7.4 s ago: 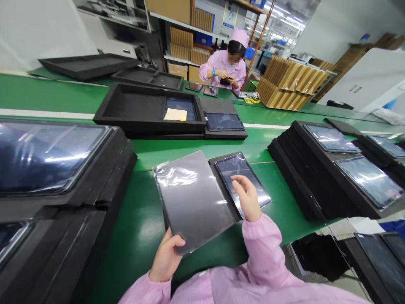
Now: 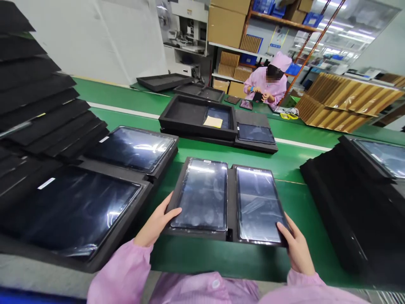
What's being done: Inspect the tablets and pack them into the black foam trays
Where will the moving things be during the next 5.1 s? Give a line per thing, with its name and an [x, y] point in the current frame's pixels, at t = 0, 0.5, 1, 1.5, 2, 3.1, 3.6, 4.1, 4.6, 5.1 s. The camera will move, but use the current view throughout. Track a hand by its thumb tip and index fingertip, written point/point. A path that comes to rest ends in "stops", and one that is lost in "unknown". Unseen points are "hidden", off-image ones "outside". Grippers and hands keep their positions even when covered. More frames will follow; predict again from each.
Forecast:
clear protective film: [202, 195] [201, 194] [201, 194] [201, 194] [198, 195] [202, 193] [187, 189] [196, 192] stops
left hand: [180, 208]/[177, 192] [181, 229]/[188, 210] [190, 230]/[197, 215] [185, 215]/[194, 209] [168, 223]/[167, 202] [168, 219]/[167, 200] [174, 204]/[170, 192] [172, 206]/[166, 190] [226, 222]/[234, 206] [232, 242]/[238, 210]
right hand: [277, 221]/[276, 211] [265, 212]/[275, 202] [263, 214]/[272, 203] [246, 192]/[246, 179] [219, 169]/[213, 171] [229, 162]/[238, 166] [204, 148]/[199, 141] [243, 157]/[243, 150] [259, 175]/[257, 170] [256, 175]/[253, 171]

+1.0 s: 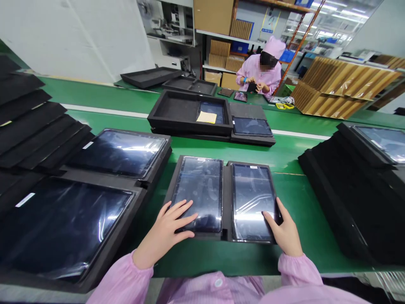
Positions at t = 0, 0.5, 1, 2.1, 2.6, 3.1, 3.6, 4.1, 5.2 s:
clear protective film: [199, 195] [199, 195] [196, 196] [200, 196] [184, 192] [194, 193] stops
clear protective film: [253, 203] [253, 203] [253, 203] [253, 203] [253, 203] [253, 203] [253, 203] [253, 203] [252, 193]
left hand: [191, 231]/[197, 216] [185, 218]/[193, 211] [168, 227]/[165, 204] [167, 223]/[165, 203] [172, 208]/[167, 195] [171, 209]/[163, 193] [227, 221]/[235, 204] [235, 240]/[239, 207] [234, 210]/[233, 219]
right hand: [265, 209]/[273, 197] [246, 188]/[246, 175] [216, 167]/[211, 169] [226, 160]/[236, 164] [199, 147]/[193, 139] [240, 152]/[240, 145] [259, 169]/[256, 165] [256, 169]/[252, 165] [288, 184]/[283, 178]

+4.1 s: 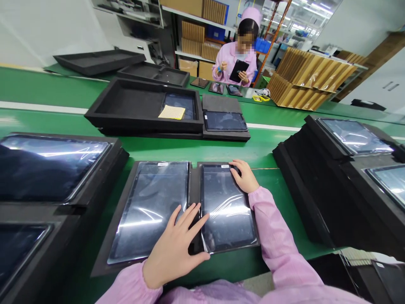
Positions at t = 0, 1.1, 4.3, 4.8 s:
clear protective film: [227, 206] [225, 197] [187, 242] [224, 205]
left hand: [206, 253]/[210, 215] [200, 224]/[200, 233] [195, 231]/[190, 205] [200, 232]/[197, 205]
right hand: [229, 169]/[225, 165] [259, 184]/[256, 178] [221, 291]/[200, 289] [248, 223]/[248, 211]

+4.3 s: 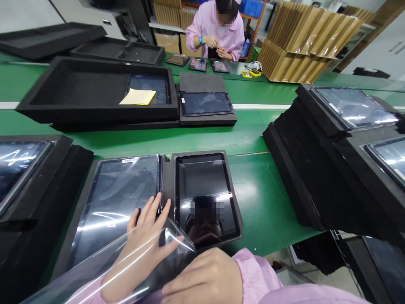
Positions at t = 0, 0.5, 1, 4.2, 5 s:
tablet with white label: [117, 209] [117, 209] [117, 209] [59, 263] hidden
tablet with white label: [205, 198] [206, 199] [218, 201] [124, 210] [113, 270]
clear protective film: [117, 209] [117, 209] [117, 209] [51, 268] hidden
clear protective film: [127, 266] [205, 199] [218, 201] hidden outside
left hand: [175, 230]/[169, 202] [178, 230]/[176, 202] [198, 232]/[193, 206] unknown
right hand: outside/[165, 303] [231, 216]/[234, 202] [237, 216]/[239, 207] outside/[80, 238] unknown

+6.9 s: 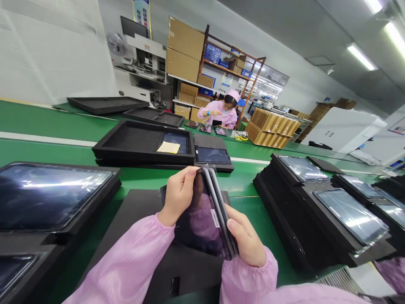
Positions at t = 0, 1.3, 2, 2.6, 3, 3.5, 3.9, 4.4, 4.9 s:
tablet with white label: [199, 213] [204, 212] [211, 221] [211, 212] [211, 207] [211, 209] stops
tablet with white label: [221, 211] [224, 210] [235, 221] [232, 209] [230, 205] [230, 207] stops
clear protective film: [199, 213] [204, 212] [211, 221] [211, 212] [211, 207] [211, 209] stops
left hand: [197, 166]/[201, 178] [197, 169]/[204, 176] [205, 176]/[214, 180] [211, 168]/[213, 176] [211, 164]/[211, 175] [212, 166]/[212, 176] [210, 166]/[211, 176] stops
right hand: [227, 217]/[205, 202] [223, 217]/[207, 202] [231, 232]/[210, 217] [236, 204]/[212, 202] [233, 202]/[211, 198] [233, 211]/[212, 200] [231, 221]/[211, 198] [241, 258]/[212, 198] [236, 233]/[213, 195]

